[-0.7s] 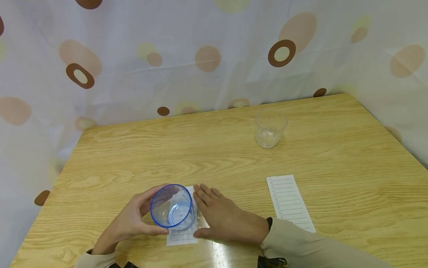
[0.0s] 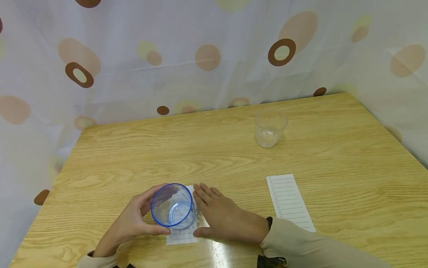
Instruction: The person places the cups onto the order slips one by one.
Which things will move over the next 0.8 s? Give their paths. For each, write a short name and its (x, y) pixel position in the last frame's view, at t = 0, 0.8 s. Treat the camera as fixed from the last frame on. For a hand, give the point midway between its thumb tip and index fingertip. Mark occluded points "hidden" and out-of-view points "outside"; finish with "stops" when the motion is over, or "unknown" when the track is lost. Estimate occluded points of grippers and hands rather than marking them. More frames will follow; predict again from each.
left hand: (176, 203) (161, 194)

